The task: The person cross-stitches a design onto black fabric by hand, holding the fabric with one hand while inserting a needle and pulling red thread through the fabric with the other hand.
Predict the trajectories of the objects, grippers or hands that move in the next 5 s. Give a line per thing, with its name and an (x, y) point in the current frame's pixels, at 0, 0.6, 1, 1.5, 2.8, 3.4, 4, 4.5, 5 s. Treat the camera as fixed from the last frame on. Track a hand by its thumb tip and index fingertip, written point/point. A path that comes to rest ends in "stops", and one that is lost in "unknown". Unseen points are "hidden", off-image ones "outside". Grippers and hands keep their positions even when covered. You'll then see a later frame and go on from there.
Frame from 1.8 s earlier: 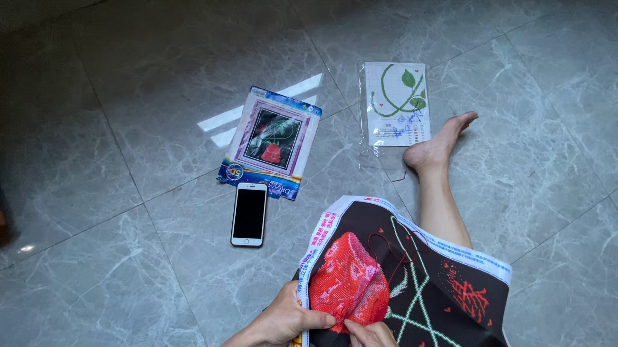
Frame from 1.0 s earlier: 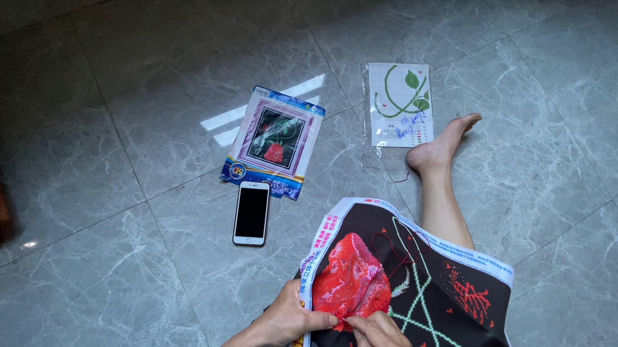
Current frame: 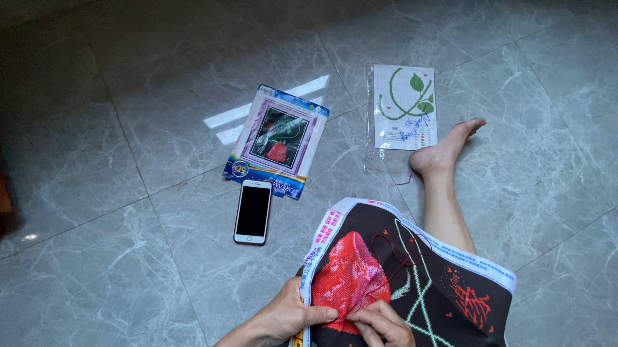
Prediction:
sewing needle: (346, 317) (344, 315) (345, 316) (345, 315) hidden hidden hidden (361, 310) hidden
right hand: (354, 320)/(348, 316) (352, 320)/(346, 313) (354, 322)/(347, 314) (352, 321)/(347, 314) (351, 324)/(346, 316) (350, 323)/(345, 316) (347, 319)/(347, 318) (364, 312)/(365, 304) (358, 290)/(356, 296)

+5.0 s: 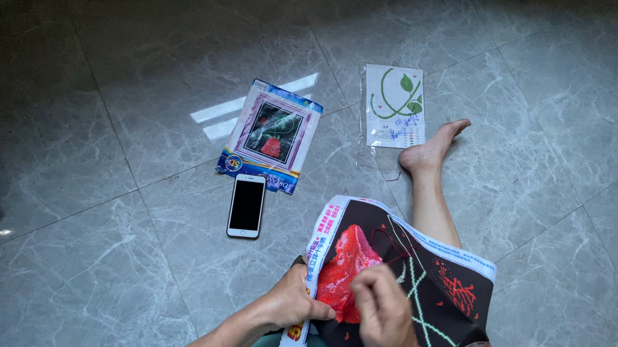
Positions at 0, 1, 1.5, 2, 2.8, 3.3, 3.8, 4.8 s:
sewing needle: hidden hidden hidden hidden (340, 312) (339, 312) (334, 317) (319, 320)
strand of red thread: (394, 249) (488, 285) (408, 261) (422, 250) (396, 269) stops
left hand: (339, 317)/(336, 291) (335, 310)/(327, 290) (334, 309)/(332, 285) (335, 311)/(327, 292) (333, 307)/(334, 290) (335, 308)/(334, 291) (332, 312)/(330, 288) (324, 312)/(318, 287)
right hand: (359, 283)/(356, 289) (470, 121)/(439, 106) (465, 127)/(442, 118) (468, 129)/(443, 118) (471, 123)/(450, 117) (471, 124)/(452, 119) (471, 124)/(449, 117) (488, 121)/(466, 124)

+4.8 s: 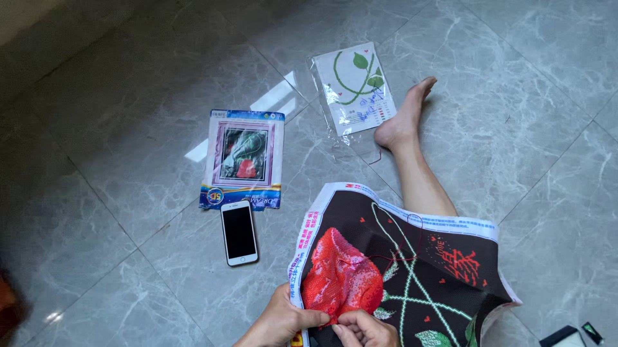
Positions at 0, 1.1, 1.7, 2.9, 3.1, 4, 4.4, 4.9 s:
sewing needle: (331, 326) (337, 318) stops
left hand: (331, 318)/(322, 294) (332, 301)/(330, 286) (332, 303)/(328, 284) (332, 307)/(330, 291) (333, 305)/(331, 291) stops
right hand: (437, 80)/(425, 87) (441, 84)/(432, 97) (435, 83)/(427, 91) (430, 82)/(408, 78) (430, 82)/(421, 88) (432, 82)/(419, 84) (432, 81)/(416, 83) (432, 82)/(424, 90)

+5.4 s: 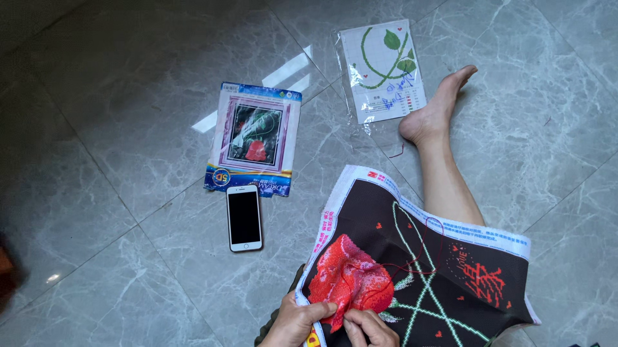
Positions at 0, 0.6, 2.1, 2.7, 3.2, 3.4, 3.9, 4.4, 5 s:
black cross-stitch fabric with rose design: (415, 266) (415, 267) (404, 278) (424, 289) (470, 266) (402, 241) (401, 255) (403, 251) (403, 248)
sewing needle: (343, 317) (344, 318) hidden hidden hidden hidden hidden (498, 294) (437, 311)
strand of red thread: (401, 265) (401, 265) (397, 258) hidden hidden hidden (410, 250) (463, 258) (451, 324)
left hand: (337, 305)/(333, 286) (340, 306)/(335, 287) (301, 276)/(321, 247) (353, 251)/(360, 242) (352, 293)/(347, 277) (346, 281)/(346, 268) (361, 302)/(355, 278) (359, 302)/(355, 282) (359, 331)/(368, 299)
right hand: (477, 68)/(443, 60) (476, 69)/(445, 62) (480, 70)/(466, 82) (476, 106)/(459, 106) (585, 260)/(581, 250) (485, 254)/(495, 231) (401, 249)/(399, 239) (511, 312)/(503, 307) (379, 329)/(395, 322)

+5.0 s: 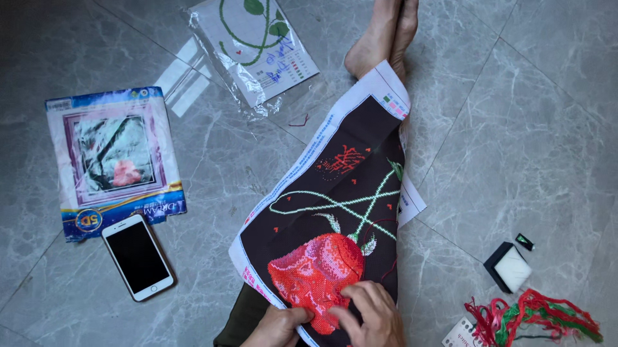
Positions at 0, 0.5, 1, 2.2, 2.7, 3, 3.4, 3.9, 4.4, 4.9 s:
sewing needle: (376, 264) (342, 294) (334, 303) (347, 302) stops
left hand: (313, 317)/(315, 278) (329, 307)/(323, 278) (328, 303)/(321, 275) (338, 309)/(330, 280) stops
right hand: (328, 307)/(342, 293) (353, 298)/(349, 293) (351, 307)/(346, 298) (363, 312)/(353, 303) stops

